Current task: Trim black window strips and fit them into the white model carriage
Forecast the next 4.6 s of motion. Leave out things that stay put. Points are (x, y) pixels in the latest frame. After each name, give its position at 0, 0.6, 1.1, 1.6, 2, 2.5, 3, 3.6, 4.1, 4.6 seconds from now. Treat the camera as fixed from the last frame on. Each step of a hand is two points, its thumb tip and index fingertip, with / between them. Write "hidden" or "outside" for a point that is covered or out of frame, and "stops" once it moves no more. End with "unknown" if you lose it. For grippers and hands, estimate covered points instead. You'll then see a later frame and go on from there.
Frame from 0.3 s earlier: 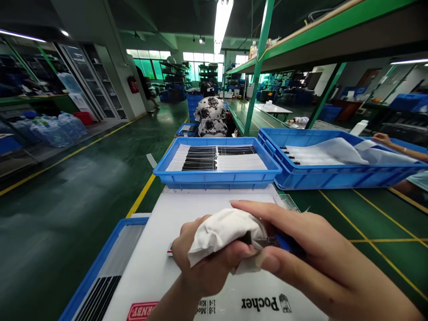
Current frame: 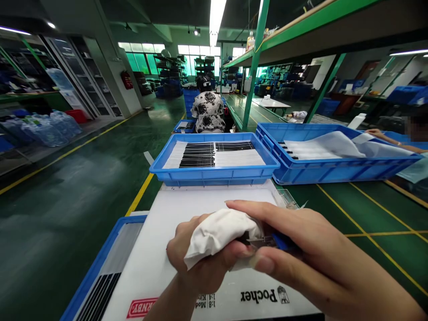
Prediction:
black window strip: (244, 238) (249, 246) hidden hidden hidden hidden hidden hidden hidden hidden
white cloth: (219, 233) (227, 241) (223, 242) (221, 243) (223, 246) (220, 249) (219, 250) (219, 248) (214, 251) (213, 252)
blue craft knife: (277, 242) (281, 250) (277, 251) (275, 250) (274, 253) (274, 255) (271, 255) (271, 254) (266, 254) (265, 255)
left hand: (251, 250)/(241, 232) (254, 251)/(244, 238) (248, 253)/(243, 242) (250, 257)/(235, 248) (262, 261)/(235, 253) (248, 262)/(233, 251) (249, 262)/(235, 251) (251, 258)/(231, 253) (244, 255)/(227, 253) (247, 260)/(229, 255)
right hand: (249, 261)/(228, 212) (252, 262)/(231, 236) (246, 260)/(233, 247) (244, 266)/(230, 245) (242, 275)/(226, 244) (241, 272)/(223, 241) (236, 274)/(224, 248) (237, 273)/(223, 245) (230, 270)/(214, 241) (229, 277)/(211, 241)

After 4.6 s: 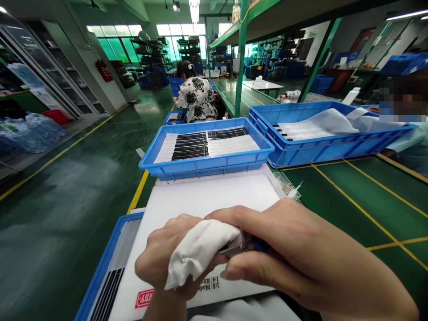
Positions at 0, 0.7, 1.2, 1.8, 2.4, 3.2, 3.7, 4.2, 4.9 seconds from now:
white cloth: (199, 248) (201, 250) (200, 249) (200, 249) (198, 251) (195, 253) (193, 258) (188, 260) (186, 260)
blue craft knife: (257, 244) (258, 246) (257, 245) (255, 245) (254, 247) (249, 247) (251, 250) (247, 250) (244, 251)
left hand: (236, 253)/(219, 248) (237, 260)/(214, 255) (238, 256)/(228, 240) (237, 254)/(231, 230) (232, 258)/(216, 248) (211, 231)/(206, 252) (224, 261)/(215, 250) (207, 259)/(209, 252) (220, 269)/(208, 255)
right hand: (217, 273)/(198, 236) (218, 274)/(199, 237) (218, 275)/(203, 236) (217, 272)/(201, 239) (213, 273)/(195, 241) (208, 274)/(190, 239) (209, 281)/(184, 260) (208, 278)/(187, 247) (201, 280)/(185, 244)

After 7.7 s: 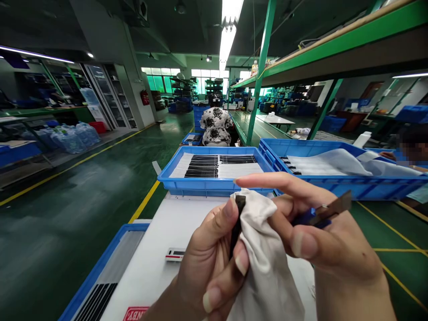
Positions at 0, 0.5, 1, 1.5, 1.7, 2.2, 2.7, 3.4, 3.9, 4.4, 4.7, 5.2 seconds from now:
black window strip: (235, 236) (217, 246) (206, 252) (199, 255) (204, 261) (211, 262) (210, 238) (196, 236) (192, 255) (200, 252) (209, 249) (211, 250)
white cloth: (264, 259) (270, 267) (268, 263) (263, 231) stops
blue craft knife: (314, 216) (307, 215) (301, 216) (280, 231) (276, 267) (275, 268) (228, 288) (235, 289) (244, 276) (289, 257) (291, 259) (273, 258)
right hand: (285, 235)/(243, 180) (291, 251)/(229, 188) (264, 260)/(225, 185) (264, 228)/(265, 224) (255, 266)/(247, 254) (254, 262)/(246, 255) (210, 279)/(222, 257) (215, 274)/(213, 268) (229, 272)/(229, 285) (270, 244)/(268, 261) (269, 246)/(270, 247) (258, 248)/(256, 254)

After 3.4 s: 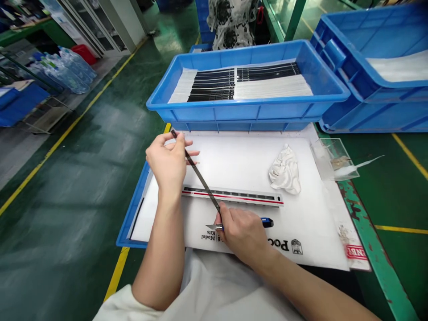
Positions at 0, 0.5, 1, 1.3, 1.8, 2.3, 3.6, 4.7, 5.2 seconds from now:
black window strip: (199, 176) (196, 193) (205, 191) (216, 188) (218, 188) (219, 187) (225, 192) (228, 195) (228, 195)
blue craft knife: (244, 225) (256, 215) (322, 205) (322, 204) (292, 198) (290, 199) (291, 202) (295, 210) (295, 211)
left hand: (184, 133)/(180, 134) (207, 200)/(219, 188) (224, 190)/(231, 188) (232, 192)/(239, 189) (237, 190)/(245, 189) (239, 189)/(245, 188) (262, 228)/(258, 190) (226, 215)/(215, 185) (220, 216)/(209, 188)
right hand: (222, 211)/(220, 204) (238, 211)/(238, 220) (298, 188)/(288, 203) (294, 188)/(291, 188) (276, 189)/(271, 192) (273, 191)/(271, 193) (272, 193)/(273, 194) (274, 196)/(278, 195) (273, 197)/(278, 194)

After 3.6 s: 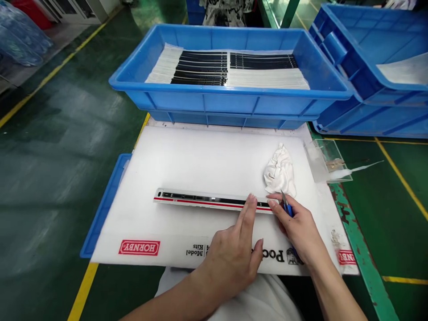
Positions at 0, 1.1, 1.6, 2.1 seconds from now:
blue craft knife: (288, 210) (291, 218) stops
left hand: (257, 241)/(255, 199) (216, 227)/(204, 193) (209, 229)/(197, 197) (201, 230)/(183, 200)

